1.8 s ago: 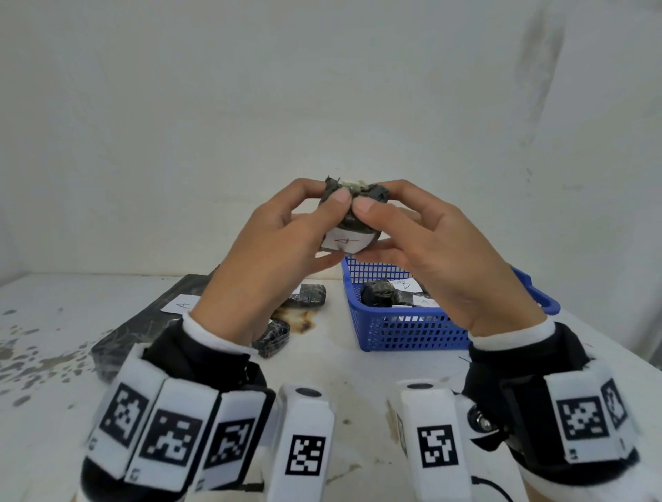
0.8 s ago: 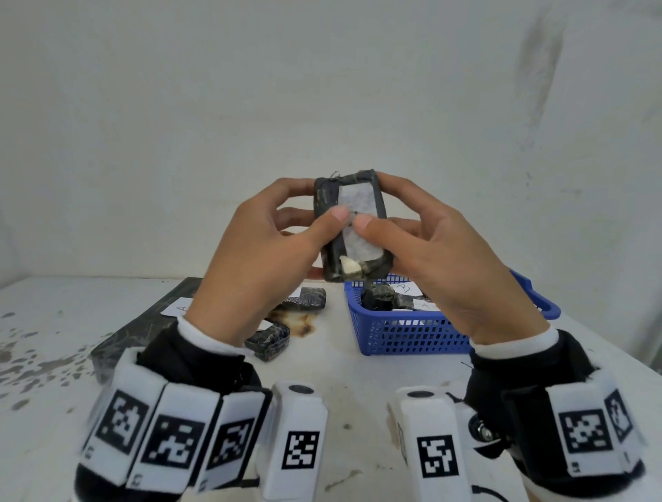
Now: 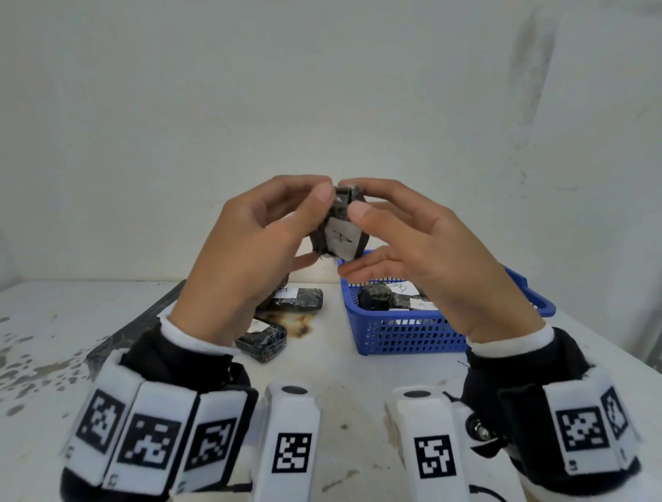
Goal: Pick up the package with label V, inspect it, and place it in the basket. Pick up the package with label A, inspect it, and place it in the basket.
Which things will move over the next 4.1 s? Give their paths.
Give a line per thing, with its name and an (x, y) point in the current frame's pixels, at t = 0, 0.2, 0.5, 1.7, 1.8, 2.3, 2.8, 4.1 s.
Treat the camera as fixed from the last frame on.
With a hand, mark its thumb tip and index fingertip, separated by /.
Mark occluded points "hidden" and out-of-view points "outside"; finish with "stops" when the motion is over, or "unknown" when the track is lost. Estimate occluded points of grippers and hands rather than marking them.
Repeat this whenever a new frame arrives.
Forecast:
small black package with white A label: (341, 224) (337, 219) (333, 231) (376, 250) (380, 254) (368, 298) (363, 306) (364, 304)
left hand: (331, 197)/(339, 187) (325, 204)/(336, 190) (332, 191)/(329, 206) (364, 233)/(374, 218) (356, 242)/(357, 237) (353, 286)/(342, 267) (353, 283)/(341, 264) (271, 282)/(226, 280)
right hand: (353, 206)/(337, 189) (348, 213)/(337, 194) (347, 212)/(337, 201) (388, 232)/(388, 213) (387, 241)/(391, 226) (364, 289)/(365, 280) (355, 294)/(352, 292) (373, 278)/(372, 284)

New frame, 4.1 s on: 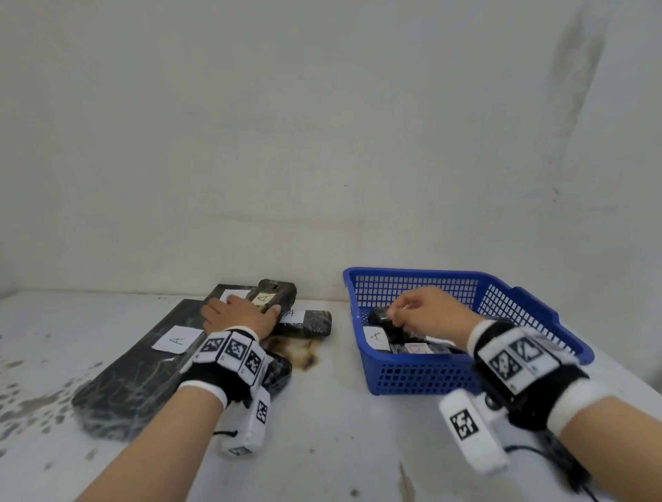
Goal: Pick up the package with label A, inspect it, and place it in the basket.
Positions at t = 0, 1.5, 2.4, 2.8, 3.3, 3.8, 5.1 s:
black wrapped package with yellow A label: (269, 300) (417, 332) (406, 314) (412, 329) (422, 351) (408, 327) (424, 346)
left hand: (277, 308)/(229, 302) (372, 305)/(344, 214) (376, 263)/(312, 202) (334, 234)/(331, 224) (377, 259)/(347, 240) (343, 236)/(342, 237) (376, 253)/(347, 246)
right hand: (390, 312)/(388, 319) (430, 275)/(435, 213) (398, 272)/(426, 230) (446, 249)/(435, 243) (429, 258)/(430, 247) (439, 250)/(418, 222) (399, 293)/(409, 237)

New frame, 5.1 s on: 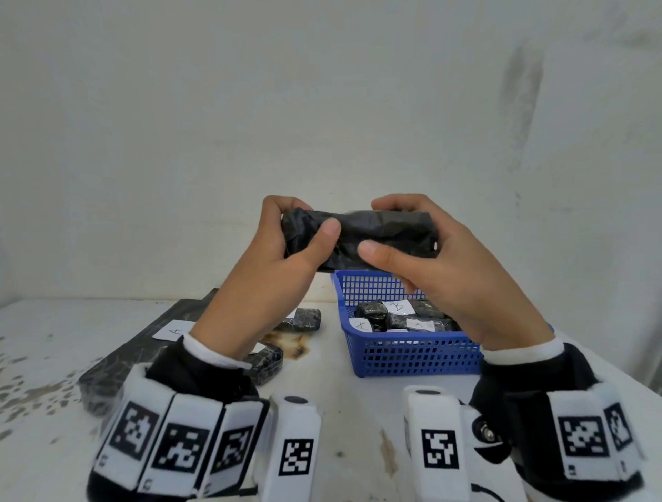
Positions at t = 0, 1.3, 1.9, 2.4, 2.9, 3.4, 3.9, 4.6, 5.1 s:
black wrapped package with yellow A label: (358, 239) (353, 237) (350, 246) (351, 242) (350, 239) (360, 244) (356, 236) (348, 228) (353, 230)
left hand: (341, 213)/(320, 213) (329, 222)/(316, 214) (318, 211)/(312, 215) (323, 209)/(307, 213) (298, 193)/(308, 217) (338, 219)/(320, 222) (335, 210)/(317, 227) (340, 237)/(307, 187) (335, 227)/(307, 198)
right hand: (360, 246)/(368, 206) (366, 223)/(381, 188) (386, 204)/(380, 208) (362, 225)/(381, 193) (392, 202)/(375, 208) (373, 209)/(380, 224) (359, 224)/(380, 208) (370, 227)/(382, 177) (374, 215)/(381, 185)

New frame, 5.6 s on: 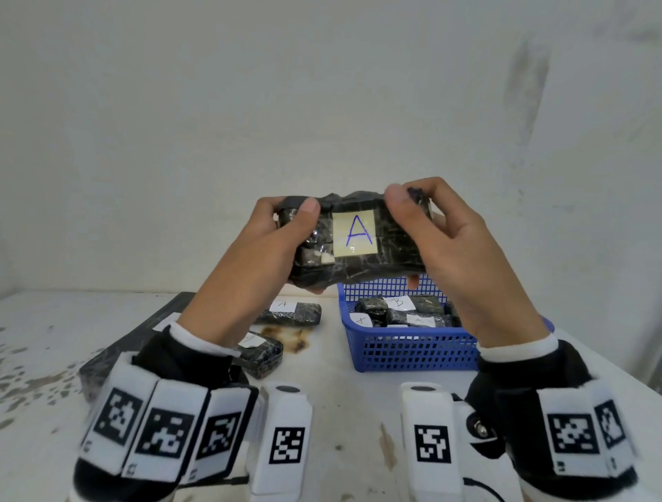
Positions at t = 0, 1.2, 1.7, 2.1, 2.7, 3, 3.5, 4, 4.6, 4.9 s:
black wrapped package with yellow A label: (354, 237) (338, 223) (354, 234) (355, 234) (340, 227) (348, 231) (348, 239) (349, 220) (359, 234) (359, 233)
left hand: (318, 194)/(315, 208) (300, 192)/(309, 194) (329, 205)/(324, 207) (325, 194)/(320, 208) (314, 216)/(300, 192) (333, 215)/(305, 195) (315, 202)/(306, 205) (326, 210)/(312, 194) (335, 204)/(324, 214) (319, 182)/(325, 219)
right hand: (393, 187)/(389, 211) (382, 197)/(366, 193) (383, 198)/(375, 212) (358, 224)/(371, 213) (377, 213)/(377, 179) (355, 230)/(378, 188) (386, 196)/(378, 199) (385, 193)/(387, 169) (383, 203)/(391, 198) (370, 218)/(390, 196)

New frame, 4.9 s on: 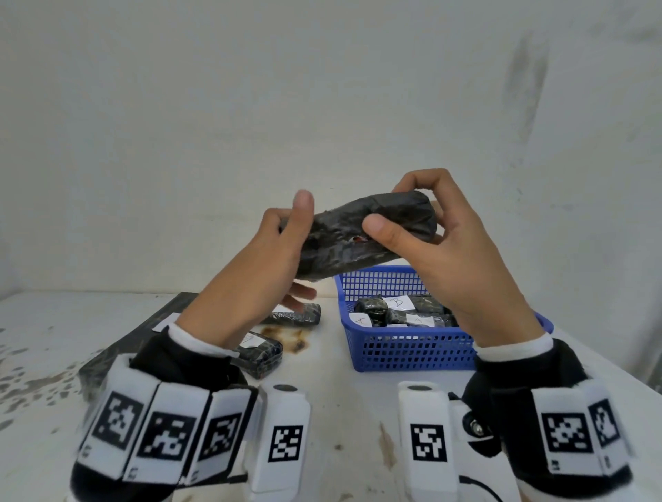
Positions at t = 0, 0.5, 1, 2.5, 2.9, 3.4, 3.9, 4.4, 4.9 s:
black wrapped package with yellow A label: (358, 233) (340, 219) (339, 228) (346, 238) (346, 223) (350, 217) (351, 245) (342, 255) (347, 252)
left hand: (317, 182)/(324, 219) (326, 224)/(297, 185) (331, 217)/(301, 192) (354, 215)/(347, 212) (336, 221)/(323, 207) (337, 231)/(328, 208) (352, 221)/(332, 222) (346, 230)/(335, 205) (343, 210)/(344, 215)
right hand: (369, 218)/(389, 196) (375, 217)/(382, 168) (367, 209)/(370, 194) (361, 223)/(359, 204) (371, 215)/(362, 215) (355, 236)/(384, 169) (354, 227)/(349, 212) (364, 211)/(349, 224) (365, 213)/(360, 203)

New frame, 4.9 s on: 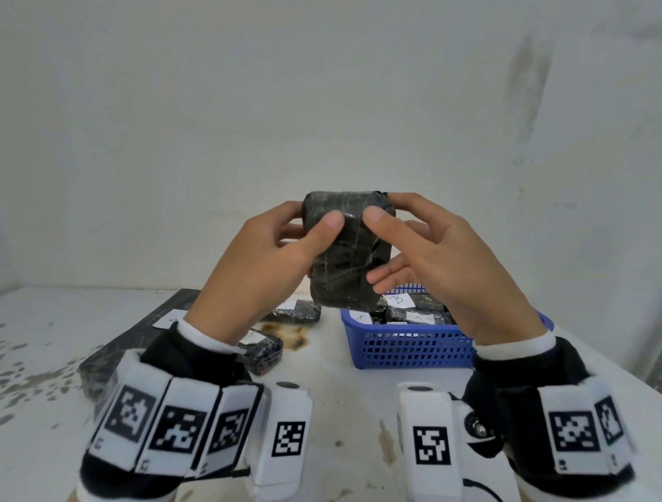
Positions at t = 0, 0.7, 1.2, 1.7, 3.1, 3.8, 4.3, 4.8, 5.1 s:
black wrapped package with yellow A label: (349, 248) (348, 234) (345, 228) (348, 243) (327, 216) (345, 235) (420, 234) (457, 266) (451, 281)
left hand: (345, 206)/(345, 211) (335, 216)/(331, 210) (335, 234)/(320, 198) (339, 221)/(331, 206) (289, 189)/(275, 197) (339, 223)/(299, 201) (378, 219)/(342, 224) (350, 274)/(331, 265) (351, 276)/(347, 268)
right hand: (367, 209)/(361, 199) (358, 226)/(361, 204) (360, 236)/(391, 167) (356, 222)/(368, 181) (363, 241)/(376, 182) (380, 237)/(403, 178) (455, 228)/(459, 207) (467, 261)/(473, 244) (464, 275)/(473, 268)

